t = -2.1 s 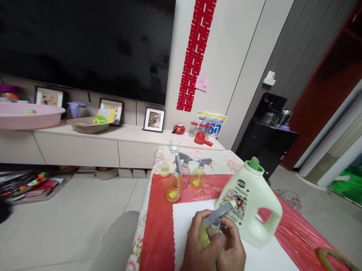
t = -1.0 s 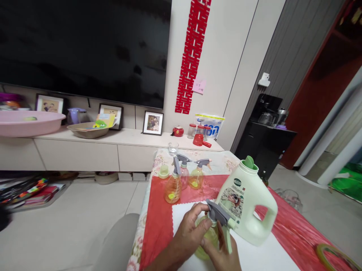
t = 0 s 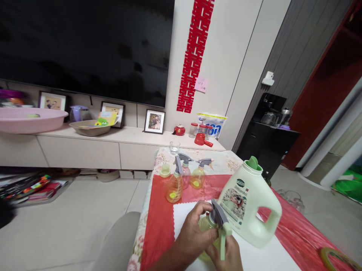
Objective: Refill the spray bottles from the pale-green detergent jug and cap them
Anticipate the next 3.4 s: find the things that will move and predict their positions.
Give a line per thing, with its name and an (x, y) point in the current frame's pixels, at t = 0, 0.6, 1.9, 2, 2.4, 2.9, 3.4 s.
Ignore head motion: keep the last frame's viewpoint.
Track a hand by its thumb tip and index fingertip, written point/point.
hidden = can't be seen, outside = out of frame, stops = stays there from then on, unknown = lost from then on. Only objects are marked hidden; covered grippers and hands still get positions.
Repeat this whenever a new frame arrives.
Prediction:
yellow-green spray bottle with green trigger: (210, 236) (209, 234) (209, 233) (209, 233) (211, 230) (286, 251) (320, 213)
left hand: (217, 231)/(215, 215) (216, 223)/(214, 210) (208, 220)/(210, 212) (208, 220)/(210, 215) (205, 215)/(208, 215) (205, 217)/(207, 218) (209, 224)/(208, 220)
right hand: (207, 236)/(210, 229) (206, 237)/(206, 215) (204, 234)/(208, 213) (204, 234)/(209, 213) (204, 242)/(222, 211) (276, 264)/(295, 224) (305, 211)/(342, 203)

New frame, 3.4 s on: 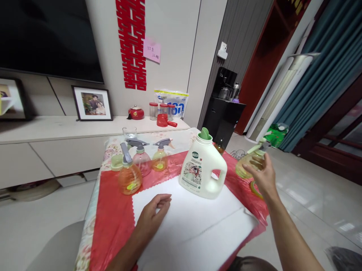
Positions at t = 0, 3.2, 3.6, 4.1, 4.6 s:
yellow-green spray bottle with green trigger: (250, 163) (227, 152) stops
yellow translucent spray bottle body: (159, 160) (162, 159) (168, 191) (166, 201) (167, 202)
grey spray head with peach trigger: (163, 143) (164, 141) (165, 163) (171, 184) (176, 184)
left hand: (169, 201)/(170, 197) (169, 161)/(169, 148) (169, 186)/(171, 176) (167, 207)/(161, 202) (170, 209)/(160, 191)
right hand: (242, 163)/(263, 151) (229, 184)/(231, 178) (232, 183)/(234, 177) unknown

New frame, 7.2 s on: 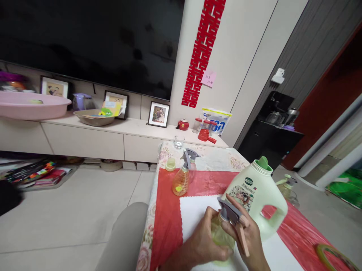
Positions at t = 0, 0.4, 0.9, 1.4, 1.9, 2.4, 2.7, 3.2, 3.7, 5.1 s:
yellow translucent spray bottle body: (222, 237) (220, 235) (217, 224) (221, 228) outside outside (219, 242) (204, 206) (207, 210) (210, 212)
grey spray head with peach trigger: (232, 212) (228, 205) (224, 196) (255, 161) (209, 182) (200, 185) stops
pale-green detergent jug: (255, 197) (255, 197) (255, 197) (255, 197) (255, 197) (255, 197) (255, 197) (255, 197) hidden (293, 234)
left hand: (228, 254)/(221, 221) (229, 250)/(223, 215) (227, 239)/(217, 210) (230, 248)/(220, 216) outside/(240, 263) outside/(239, 257) (224, 245)/(227, 221) (210, 214)/(201, 196) (212, 218)/(205, 198) (217, 222)/(207, 200)
right hand: (222, 223)/(226, 197) (222, 224)/(223, 199) (224, 210)/(221, 201) (244, 173)/(243, 168) (208, 186)/(207, 186) (201, 187)/(203, 186) (231, 196)/(234, 188) (277, 212)/(281, 200) unknown

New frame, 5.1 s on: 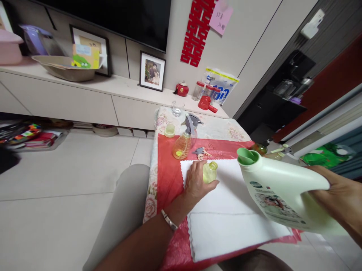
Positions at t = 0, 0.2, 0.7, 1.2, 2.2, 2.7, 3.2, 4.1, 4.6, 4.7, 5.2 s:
pale-green detergent jug: (286, 192) (281, 192) (267, 191) (265, 189) (260, 186) (260, 186) (259, 185) stops
right hand: (310, 187)/(301, 172) (305, 187)/(295, 174) (293, 188)/(281, 173) unknown

